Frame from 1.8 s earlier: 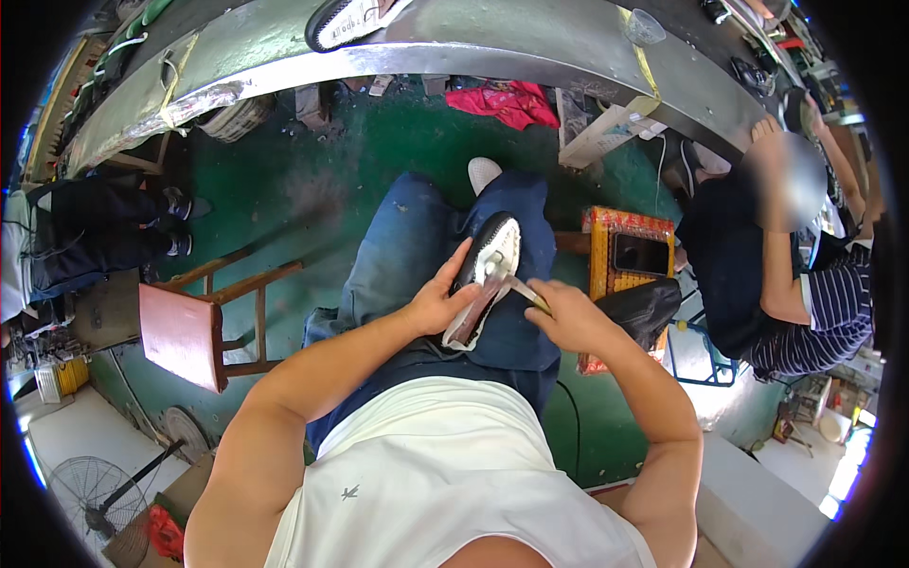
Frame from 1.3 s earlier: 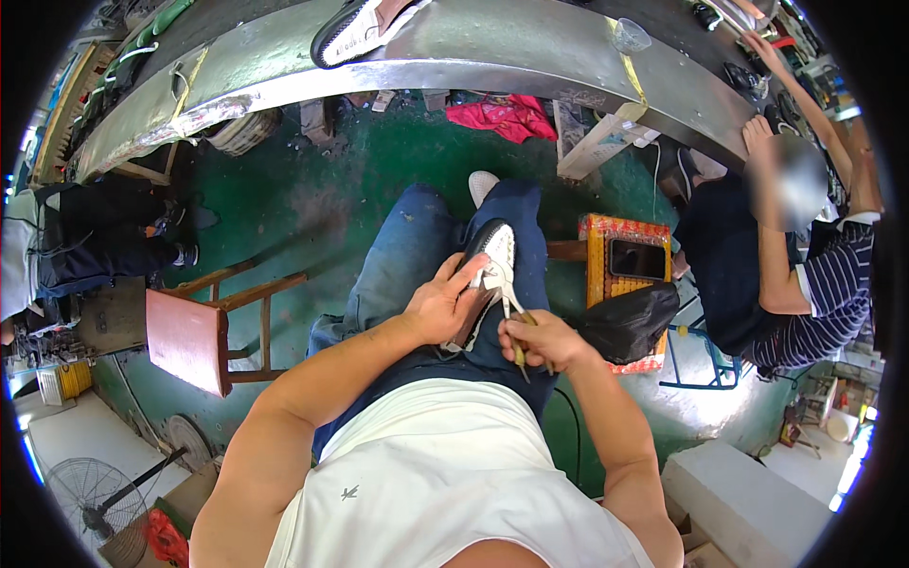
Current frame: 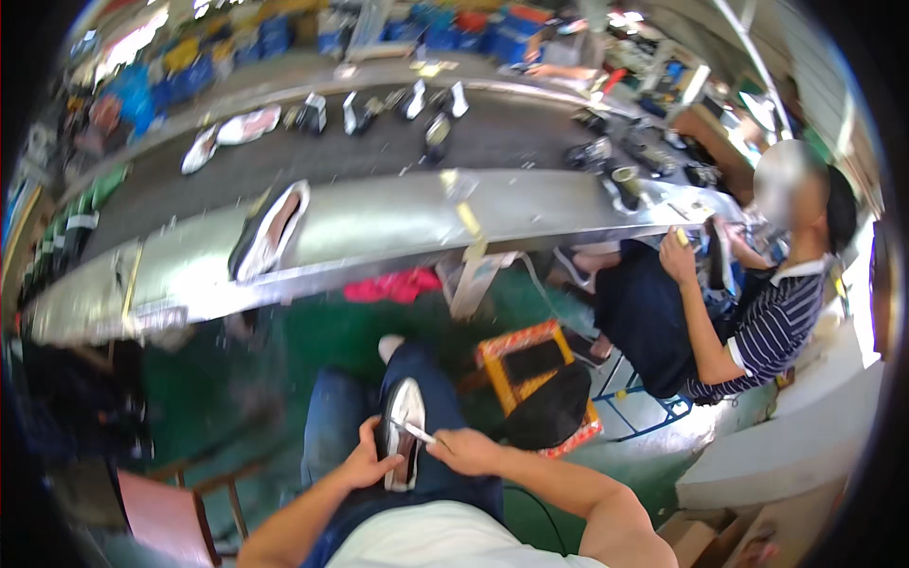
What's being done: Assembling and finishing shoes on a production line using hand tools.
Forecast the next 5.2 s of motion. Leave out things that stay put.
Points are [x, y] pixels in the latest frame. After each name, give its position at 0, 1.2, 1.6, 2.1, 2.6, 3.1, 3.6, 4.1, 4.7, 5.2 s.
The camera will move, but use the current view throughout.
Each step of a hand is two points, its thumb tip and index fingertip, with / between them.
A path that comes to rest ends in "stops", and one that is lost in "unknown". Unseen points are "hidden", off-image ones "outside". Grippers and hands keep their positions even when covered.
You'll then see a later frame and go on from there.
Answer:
metal lasting pliers: [425, 436] [436, 373] [439, 390] [429, 456] [420, 444] [426, 436] [429, 421] [442, 417] [466, 426] [432, 408]
black and olive shoe on a last: [402, 433] [399, 432] [405, 425] [410, 436] [405, 433] [403, 419] [405, 411] [406, 415] stops
left hand: [396, 447]/[376, 411] [388, 427]/[380, 427] [384, 440]/[395, 432] [398, 478]/[380, 430] [369, 426]/[394, 426] [373, 424]/[374, 417] [385, 426]/[373, 409] [401, 440]/[399, 408] [406, 442]/[414, 412] [403, 441]/[413, 417]
right hand: [431, 449]/[443, 449] [417, 382]/[422, 395] [421, 423]/[440, 410] [449, 467]/[444, 448] [441, 457]/[446, 446] [447, 452]/[444, 432] [448, 427]/[448, 419] [457, 422]/[457, 412] [479, 434]/[484, 425] [436, 416]/[452, 416]

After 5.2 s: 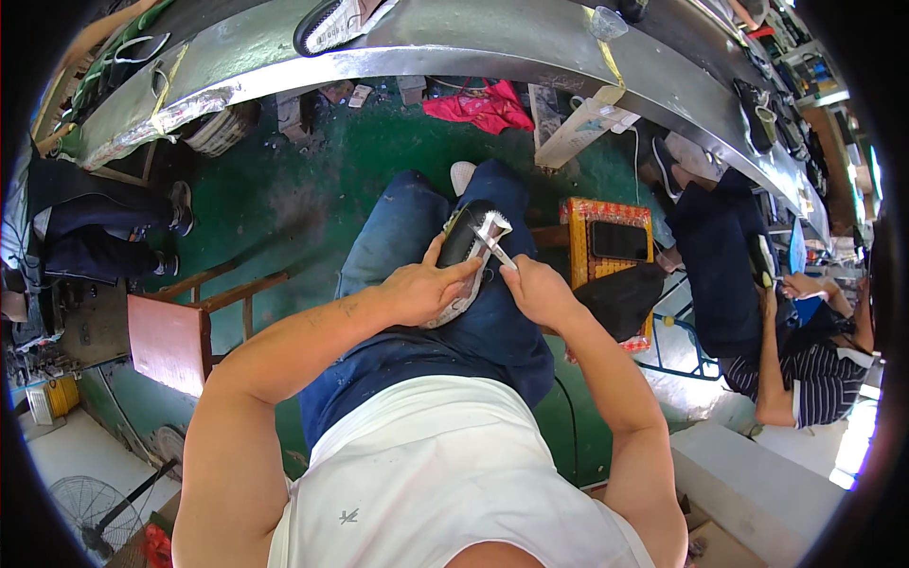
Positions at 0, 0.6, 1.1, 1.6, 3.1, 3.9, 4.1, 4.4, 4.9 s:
metal lasting pliers: [501, 256] [489, 258] [475, 284] [525, 270] [521, 248] [459, 273] [453, 269] [480, 284] [496, 274]
black and olive shoe on a last: [467, 260] [464, 261] [463, 263] [444, 236] outside stops
black and olive shoe on a last: [344, 23] [344, 23] [344, 23] [344, 23] [370, 16] [412, 259] [414, 259] [415, 242] [439, 278]
left hand: [457, 286]/[476, 260] [453, 285]/[436, 237] [449, 298]/[435, 242] [434, 259]/[431, 221] outside [408, 224]/[408, 186] [412, 225]/[411, 187] [421, 262]/[381, 181] [439, 304]/[401, 224]
right hand: [505, 267]/[519, 272] [492, 282]/[509, 293] [481, 296]/[496, 300] [524, 279]/[510, 293] [530, 245]/[512, 269] [459, 302]/[450, 296] [453, 296]/[444, 291] [490, 317]/[475, 279] [489, 307]/[483, 277]

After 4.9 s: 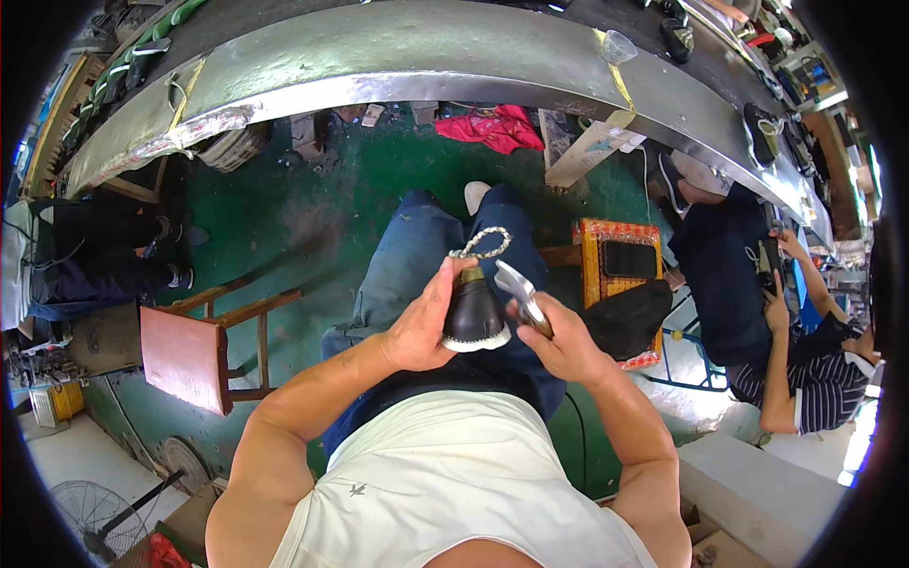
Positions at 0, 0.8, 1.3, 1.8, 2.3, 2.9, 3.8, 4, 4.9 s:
metal lasting pliers: [527, 302] [522, 293] [479, 273] [494, 212] [529, 291] [512, 322] [509, 293] [511, 292] [513, 261]
black and olive shoe on a last: [473, 305] [473, 313] [465, 299] [478, 263] [471, 291] [494, 298] [485, 278] stops
left hand: [471, 330]/[446, 257] [471, 244]/[488, 275] [468, 228]/[487, 258] [475, 300]/[466, 242] [456, 268]/[461, 276] [476, 339]/[460, 282] [445, 264]/[453, 274] [457, 270]/[457, 264] [481, 304]/[490, 267]
right hand: [519, 334]/[514, 306] [487, 303]/[496, 280] [474, 331]/[481, 259] [477, 266]/[504, 210] [507, 319]/[516, 301] [542, 344]/[538, 312] [522, 319]/[524, 298] [531, 315]/[534, 302] [516, 275]/[526, 284]

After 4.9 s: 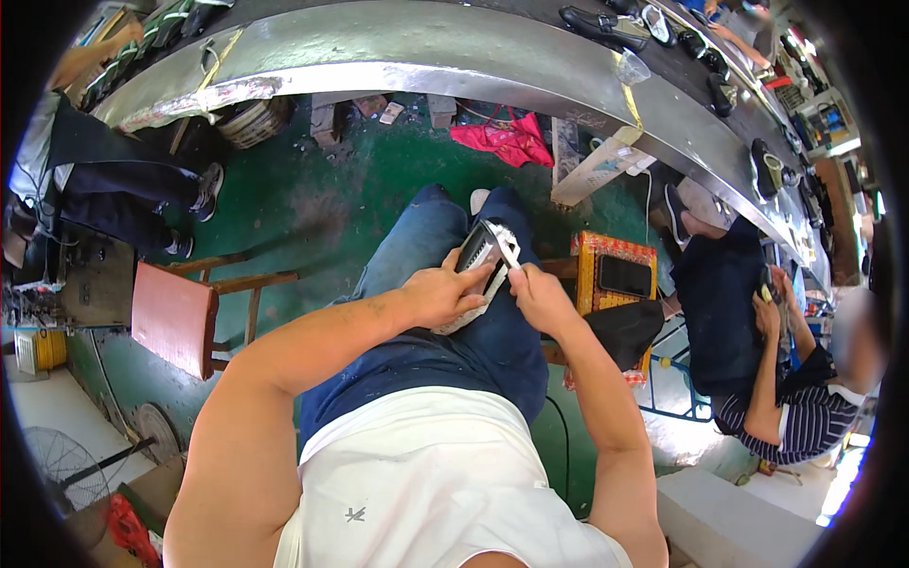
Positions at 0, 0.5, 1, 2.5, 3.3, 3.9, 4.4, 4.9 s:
metal lasting pliers: [510, 260] [491, 289] [490, 272] [523, 290] [515, 259] [443, 211] [495, 326] [477, 308]
black and olive shoe on a last: [476, 275] [475, 276] [449, 266] [464, 267] [465, 289] [464, 298] [468, 288] [467, 281]
left hand: [474, 299]/[486, 264] [460, 304]/[447, 267] [420, 287]/[426, 249] [416, 318]/[435, 279] [464, 328]/[437, 285] [461, 333]/[441, 292] [466, 334]/[433, 280] [464, 330]/[433, 276]
right hand: [512, 273]/[520, 285] [495, 305]/[502, 319] [496, 295]/[493, 301] [528, 300]/[508, 305] [533, 223]/[515, 258] [460, 162]/[454, 190] [498, 354]/[504, 355] [481, 323]/[497, 320]

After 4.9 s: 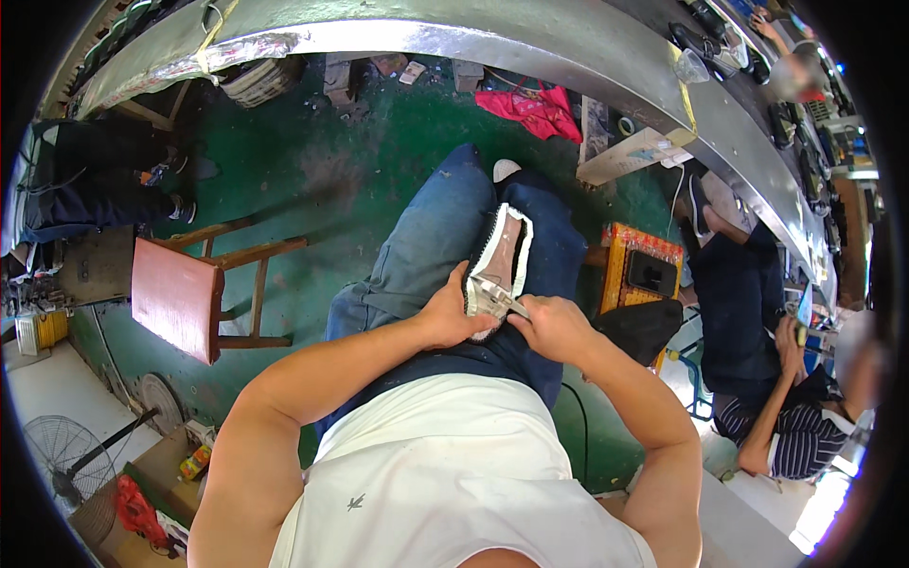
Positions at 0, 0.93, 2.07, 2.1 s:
metal lasting pliers: [508, 302] [523, 326] [515, 304] [507, 306]
left hand: [493, 324]/[460, 261] [506, 278]/[476, 265] [509, 317]/[473, 260] [507, 320]/[472, 259]
right hand: [512, 320]/[527, 316] [510, 338]/[514, 351] [518, 309]/[529, 318] [517, 315]/[529, 321]

